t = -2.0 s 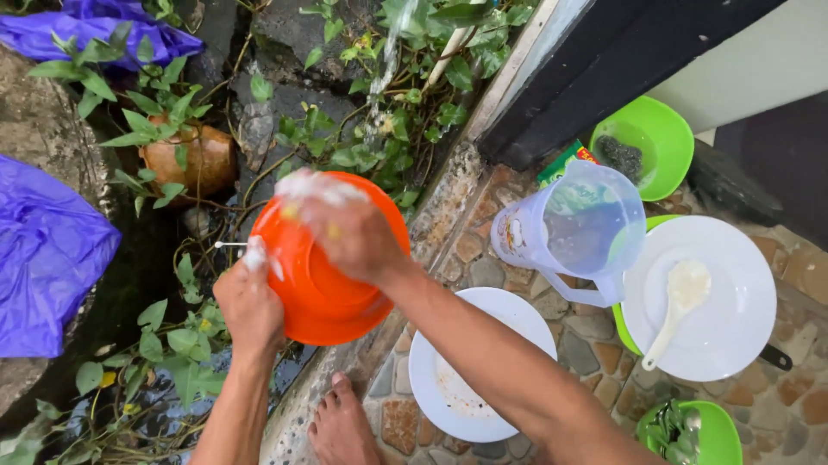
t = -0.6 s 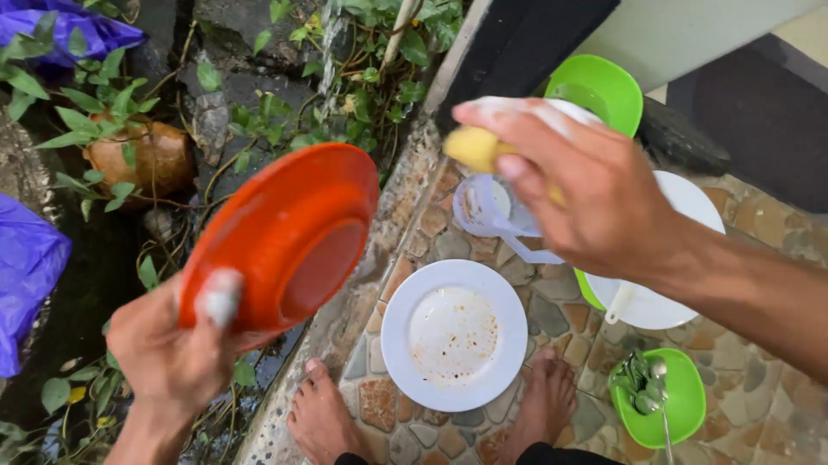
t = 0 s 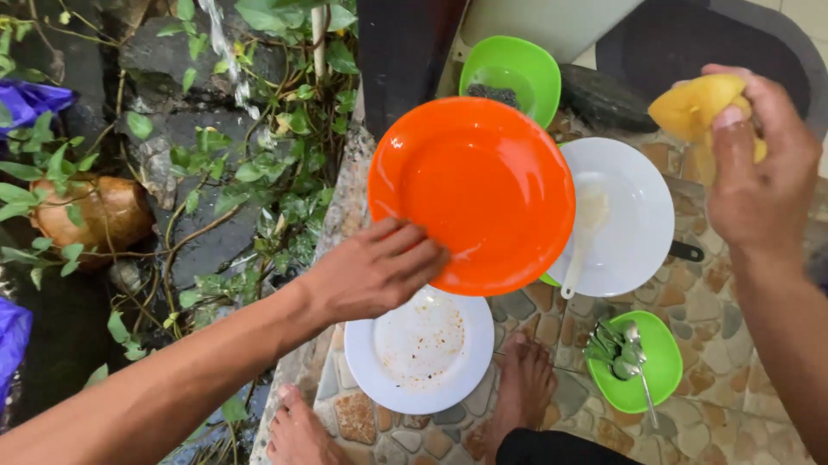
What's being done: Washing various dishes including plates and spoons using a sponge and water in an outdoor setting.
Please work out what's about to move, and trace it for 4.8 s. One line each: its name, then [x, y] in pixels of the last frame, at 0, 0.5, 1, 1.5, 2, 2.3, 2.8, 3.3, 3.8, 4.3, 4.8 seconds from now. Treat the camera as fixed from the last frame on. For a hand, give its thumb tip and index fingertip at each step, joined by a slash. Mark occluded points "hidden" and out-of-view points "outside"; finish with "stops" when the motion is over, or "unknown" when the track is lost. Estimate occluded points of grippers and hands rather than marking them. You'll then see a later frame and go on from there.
white rimmed plate: [419, 341] [419, 341] [420, 339] [256, 213] [265, 111] [260, 79] [262, 79] [272, 119] [262, 64] [275, 73] [247, 89]
yellow sponge: [702, 119] [670, 136] [646, 124] [497, 81] stops
left hand: [424, 270]/[444, 255] [384, 282]/[383, 266] [360, 338]/[366, 332] [200, 251]/[204, 250] [239, 129]/[232, 129] [241, 110]/[235, 115] [231, 101]/[224, 108] [236, 120]/[230, 128] [241, 102]/[232, 109] [253, 105]/[256, 101] [227, 122]/[228, 121]
right hand: [728, 111]/[706, 77] [692, 123]/[679, 104] [658, 107]/[664, 102] [506, 88]/[508, 82] [504, 92]/[508, 77] [500, 92]/[504, 90] [501, 91]/[504, 85] [500, 92]/[506, 81] stops

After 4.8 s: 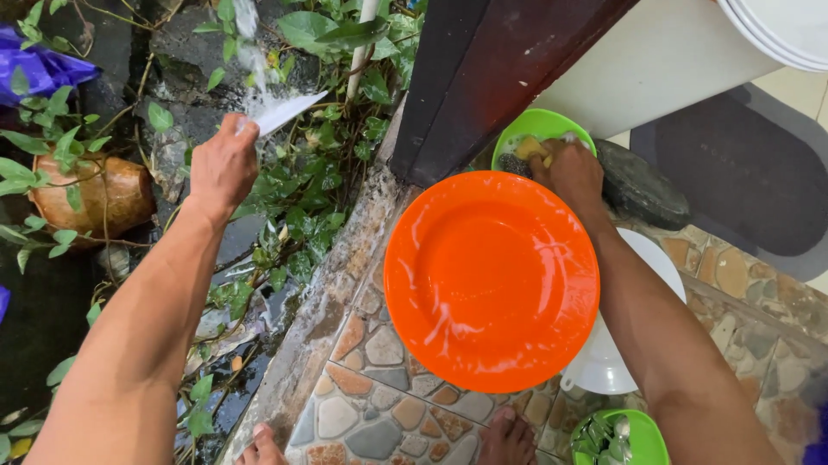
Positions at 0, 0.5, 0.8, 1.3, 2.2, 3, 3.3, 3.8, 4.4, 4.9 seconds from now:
white rimmed plate: [278, 118] [303, 120] [287, 126] [137, 229] [175, 310] [209, 283] [217, 298] [172, 270] [184, 272] [183, 263]
yellow sponge: [532, 150] [532, 149] [545, 141] [449, 186] [246, 283] [207, 274] [232, 257] [212, 313] [229, 293] [219, 253]
left hand: [250, 142]/[252, 140] [266, 125]/[253, 126] [247, 124]/[239, 128] [77, 234]/[64, 207] [97, 344]/[152, 345] [146, 316]/[187, 336] [146, 319]/[194, 333] [105, 320]/[150, 331] [117, 325]/[156, 337] [119, 318]/[165, 327]
right hand: [534, 158]/[541, 146] [535, 157]/[541, 146] [551, 149]/[553, 140] unknown

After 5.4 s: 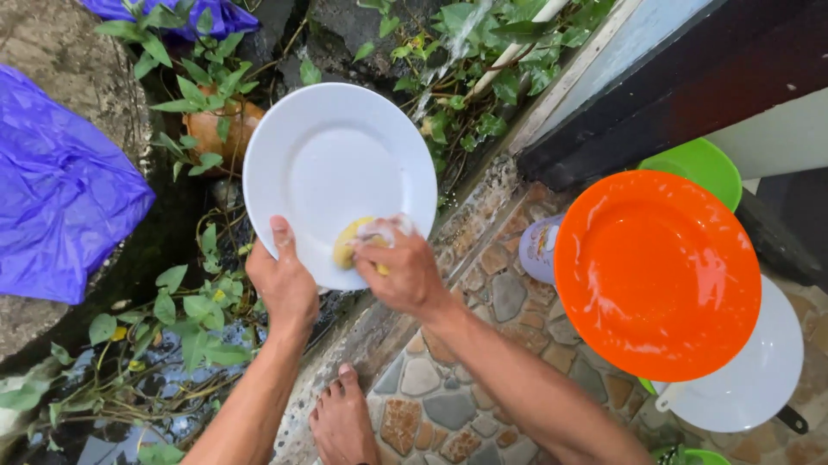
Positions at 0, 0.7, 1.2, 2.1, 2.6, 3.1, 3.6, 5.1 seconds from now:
white rimmed plate: [339, 186] [336, 211] [337, 218] [319, 190] [398, 249] [385, 262] [400, 268] [332, 242]
yellow sponge: [357, 243] [403, 212] [397, 230] [395, 222] [397, 149] [349, 222] [348, 230] [383, 274]
left hand: [271, 215]/[303, 238] [286, 242]/[312, 260] [301, 248]/[317, 263] [277, 237]/[292, 241] [357, 279]/[355, 297] [340, 284]/[343, 285] [351, 286]/[357, 285] [260, 279]/[295, 307]
right hand: [355, 253]/[352, 253] [399, 225]/[400, 217] [400, 226]/[399, 226] [385, 237]/[385, 232] [385, 178]/[389, 171] [360, 234]/[364, 222] [362, 231]/[365, 218] [384, 277]/[377, 274]

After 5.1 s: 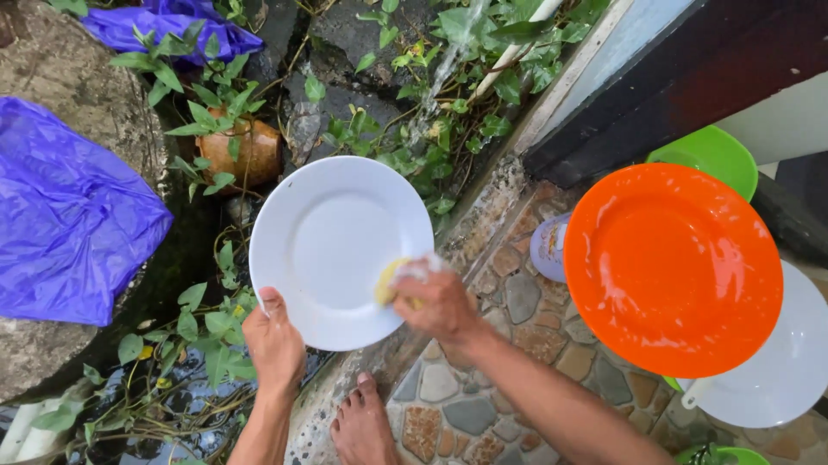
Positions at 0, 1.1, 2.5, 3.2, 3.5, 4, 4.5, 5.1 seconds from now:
white rimmed plate: [342, 253] [353, 232] [379, 269] [374, 265] [321, 234] [331, 243] [342, 245] [443, 347]
yellow sponge: [393, 282] [453, 257] [413, 185] [305, 257] [367, 264] [376, 203] [330, 266] [435, 239]
left hand: [273, 293]/[309, 318] [261, 237]/[287, 240] [340, 260]/[351, 290] [294, 269]/[317, 281] [243, 256]/[270, 270] [259, 255]/[281, 282] [284, 246]/[300, 282] [413, 409]/[436, 385]
right hand: [394, 285]/[387, 282] [421, 229]/[423, 209] [396, 184]/[382, 185] [305, 267]/[292, 247] [370, 269]/[361, 251] [374, 225]/[365, 201] [326, 265]/[316, 231] [453, 217]/[426, 201]

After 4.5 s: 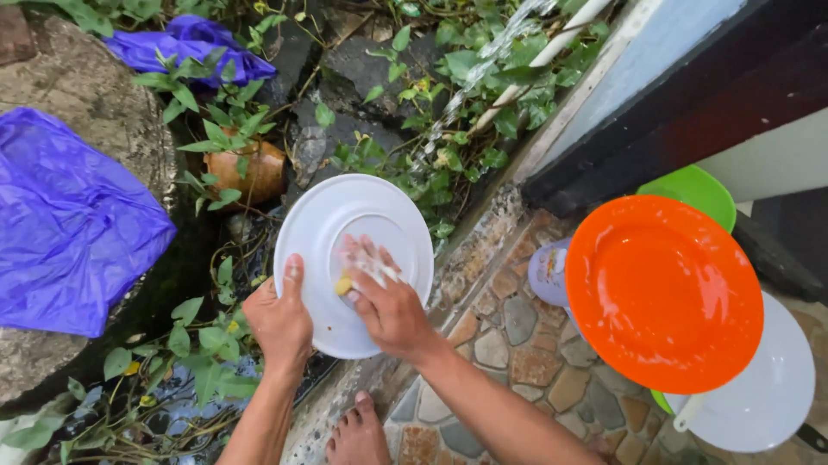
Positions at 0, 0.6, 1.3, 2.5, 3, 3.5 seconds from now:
white rimmed plate: [353, 265] [447, 369] [484, 381] stops
yellow sponge: [347, 283] [448, 261] [448, 111] [354, 201] [477, 338] outside
left hand: [299, 264]/[312, 300] [419, 431]/[441, 407] [479, 461]/[473, 446] [368, 353]/[371, 353] [476, 21]/[487, 33] [434, 109]/[411, 111]
right hand: [344, 281]/[335, 249] [467, 239]/[440, 225] [481, 79]/[458, 92] [346, 221]/[356, 196] [481, 372]/[443, 315] outside

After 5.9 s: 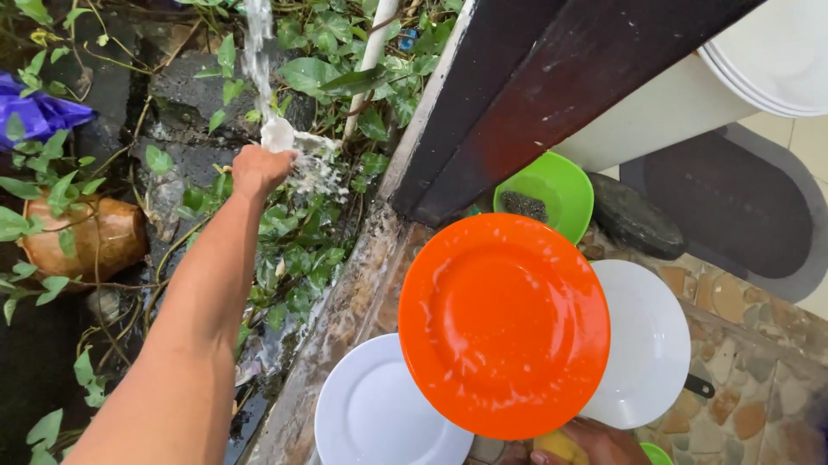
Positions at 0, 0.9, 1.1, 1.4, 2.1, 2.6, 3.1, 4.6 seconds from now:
yellow sponge: [559, 447] [558, 454] [559, 455] [568, 452] [572, 447] [646, 361] [543, 188] [215, 325]
white plastic rice paddle: [274, 145] [276, 174] [275, 172] [264, 169] [249, 177] [267, 181] [237, 199] [218, 343]
left hand: [292, 151]/[276, 174] [290, 159]/[265, 196] [266, 183]/[275, 194] [267, 181]/[257, 162] [293, 179]/[242, 170] [300, 167]/[264, 186] [247, 197]/[261, 212] [216, 378]/[228, 388]
right hand: [535, 454]/[524, 414] [531, 458]/[519, 430] [532, 457]/[521, 418] [544, 458]/[535, 420] [547, 455]/[546, 424] [648, 355]/[637, 341] [547, 189]/[547, 175] [211, 333]/[216, 330]

